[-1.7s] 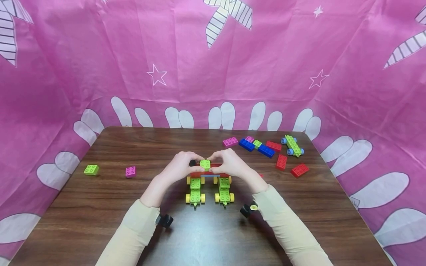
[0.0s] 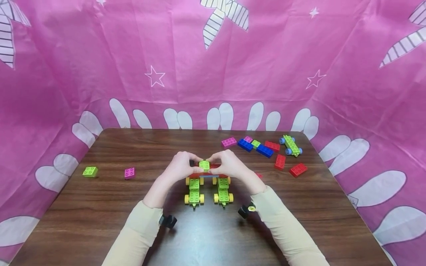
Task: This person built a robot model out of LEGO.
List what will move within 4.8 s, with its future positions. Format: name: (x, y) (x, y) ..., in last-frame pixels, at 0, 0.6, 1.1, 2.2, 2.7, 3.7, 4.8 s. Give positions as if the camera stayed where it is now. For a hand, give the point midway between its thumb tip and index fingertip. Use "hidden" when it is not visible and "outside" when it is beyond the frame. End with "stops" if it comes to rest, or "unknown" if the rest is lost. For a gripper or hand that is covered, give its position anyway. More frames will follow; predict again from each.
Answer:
left hand: (207, 167) (207, 167) (205, 164) (133, 153) (102, 153) (94, 171) (95, 173)

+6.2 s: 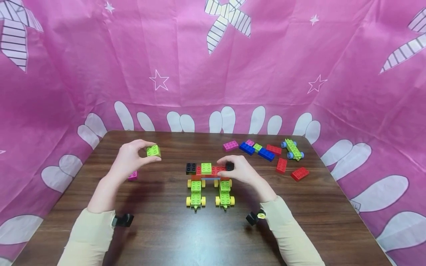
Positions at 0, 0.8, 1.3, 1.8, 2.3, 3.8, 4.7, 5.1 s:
lime green square brick: (153, 151) (200, 163) (212, 162) (216, 164) (216, 165) stops
left hand: (160, 153) (208, 166) (220, 165) (222, 167) (218, 167) stops

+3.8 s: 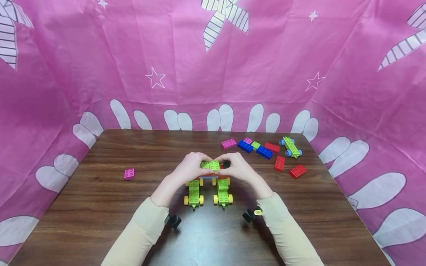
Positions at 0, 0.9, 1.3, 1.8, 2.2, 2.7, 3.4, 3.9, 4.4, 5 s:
left hand: (217, 168) (217, 168) (217, 168) (217, 169) (216, 169) (217, 169) (216, 169) (208, 168) stops
right hand: (218, 168) (218, 168) (218, 168) (217, 169) (218, 170) (218, 170) (218, 168) (229, 157) (249, 149) (251, 147)

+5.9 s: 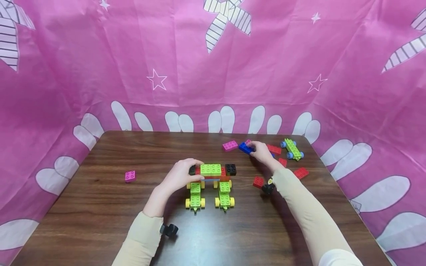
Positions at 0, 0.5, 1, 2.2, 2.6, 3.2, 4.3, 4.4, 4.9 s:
long blue brick: (246, 149) (248, 152) (249, 155) (247, 155) (248, 148) (224, 152) (211, 165) stops
right hand: (253, 149) (255, 152) (255, 156) (253, 155) (251, 149) (226, 153) (214, 167) stops

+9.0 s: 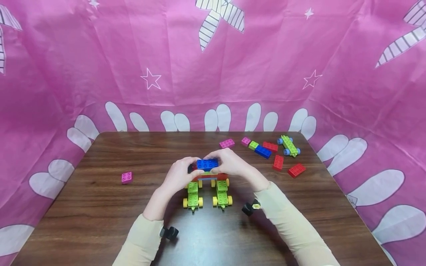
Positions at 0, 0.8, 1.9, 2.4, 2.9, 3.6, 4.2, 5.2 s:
right hand: (210, 167) (214, 157) (269, 150) (268, 150) (268, 151) (269, 152) (268, 154) (265, 155)

